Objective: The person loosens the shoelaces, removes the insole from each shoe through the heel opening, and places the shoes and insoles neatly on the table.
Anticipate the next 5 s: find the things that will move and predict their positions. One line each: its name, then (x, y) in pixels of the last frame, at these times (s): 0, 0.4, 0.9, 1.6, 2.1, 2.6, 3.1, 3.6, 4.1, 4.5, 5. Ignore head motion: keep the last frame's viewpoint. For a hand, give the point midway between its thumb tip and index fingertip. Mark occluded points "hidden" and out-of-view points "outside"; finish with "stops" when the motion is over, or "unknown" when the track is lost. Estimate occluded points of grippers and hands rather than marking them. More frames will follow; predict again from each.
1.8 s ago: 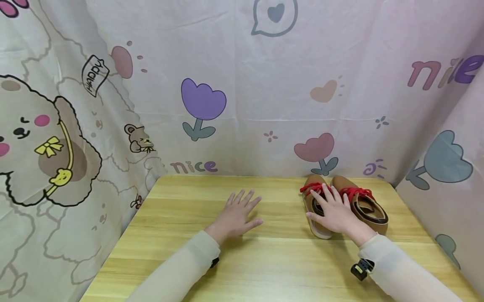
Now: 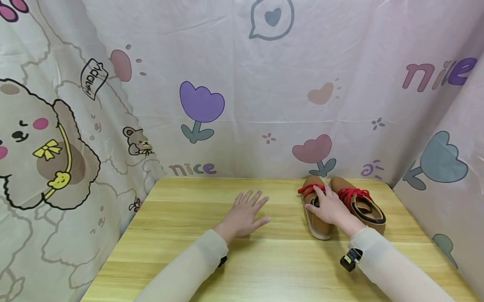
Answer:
brown shoe with red laces: (316, 207) (316, 207) (316, 208) (315, 208) (315, 209) (314, 211) (313, 215) (309, 217) (307, 218) (306, 219) (303, 221)
red shoelace: (311, 190) (311, 190) (311, 190) (309, 190) (308, 192) (308, 193) (304, 197) (300, 201) (297, 203) (296, 204) (294, 207)
right hand: (308, 197) (308, 194) (311, 194) (313, 198) (312, 201) (311, 203) (309, 207) (303, 211) (299, 214) (298, 215) (297, 218)

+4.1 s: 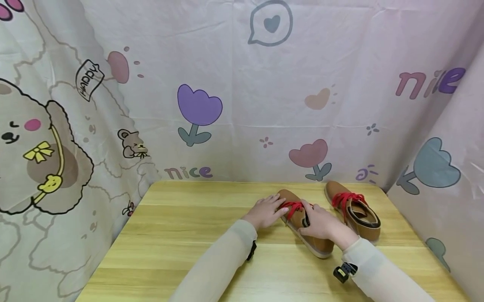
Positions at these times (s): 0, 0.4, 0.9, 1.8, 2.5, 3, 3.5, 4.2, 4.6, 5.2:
brown shoe with red laces: (304, 222) (303, 223) (300, 225) (297, 228) (298, 228) (293, 227) (288, 226) (279, 227) (275, 227) (267, 227)
red shoelace: (294, 207) (293, 208) (291, 211) (286, 216) (288, 214) (285, 214) (280, 215) (272, 215) (269, 215) (261, 216)
left hand: (284, 205) (282, 205) (280, 206) (274, 207) (273, 207) (269, 208) (263, 210) (254, 212) (250, 213) (242, 216)
right hand: (296, 218) (295, 219) (293, 222) (291, 225) (303, 228) (299, 228) (294, 226) (284, 226) (280, 226) (273, 225)

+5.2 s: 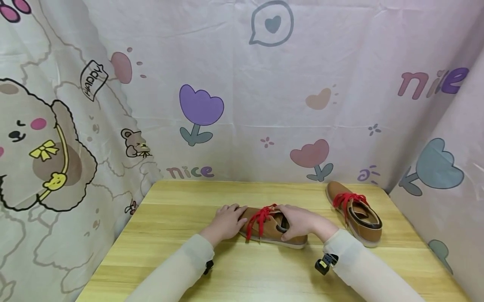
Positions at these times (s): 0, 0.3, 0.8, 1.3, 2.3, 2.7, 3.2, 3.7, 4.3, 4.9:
left hand: (243, 215) (243, 215) (241, 218) (238, 220) (234, 222) stops
right hand: (273, 225) (273, 225) (282, 224) (279, 225) (275, 223) (274, 221) (264, 207) (248, 209) (249, 211) (254, 210)

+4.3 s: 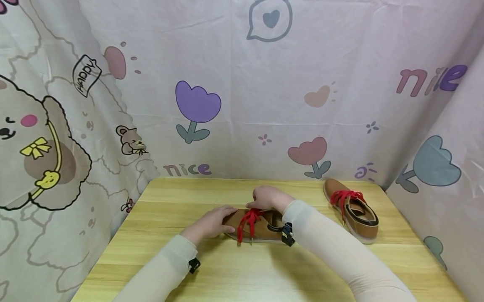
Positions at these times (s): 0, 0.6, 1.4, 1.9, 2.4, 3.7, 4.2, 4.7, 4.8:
red shoelace: (251, 216) (252, 216) (252, 211) (252, 214) (252, 214) (261, 206) (257, 209) stops
right hand: (247, 209) (251, 208) (257, 199) (256, 205) (256, 206) (280, 176) (277, 183) (256, 197) (253, 200)

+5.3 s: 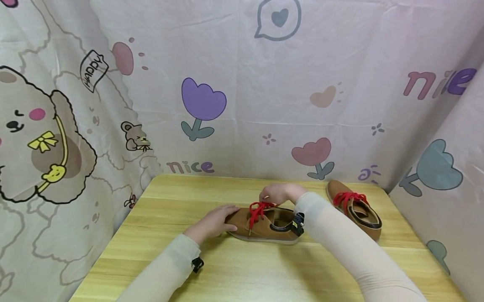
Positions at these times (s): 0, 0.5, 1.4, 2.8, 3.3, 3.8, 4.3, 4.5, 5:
red shoelace: (259, 209) (263, 206) (268, 201) (262, 206) (257, 212) (254, 216) (253, 217) (253, 217) (260, 207)
right hand: (259, 207) (263, 201) (276, 166) (263, 185) (254, 197) (250, 209) (250, 214) (251, 213) (259, 194)

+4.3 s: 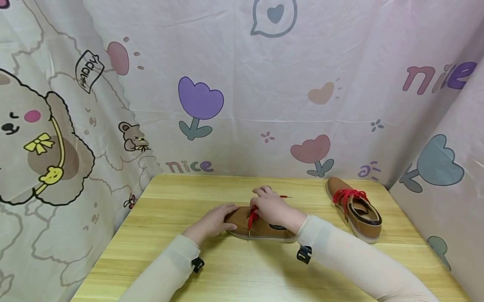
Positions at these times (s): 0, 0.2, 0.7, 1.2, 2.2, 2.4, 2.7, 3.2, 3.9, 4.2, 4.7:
red shoelace: (253, 216) (252, 216) (259, 205) (264, 197) (265, 202) (265, 202) (265, 202) (263, 203) (263, 201) (267, 196) (271, 192)
right hand: (249, 213) (250, 212) (258, 193) (270, 175) (288, 171) (280, 179) (271, 190) (267, 198) (267, 192) (274, 172) (289, 153)

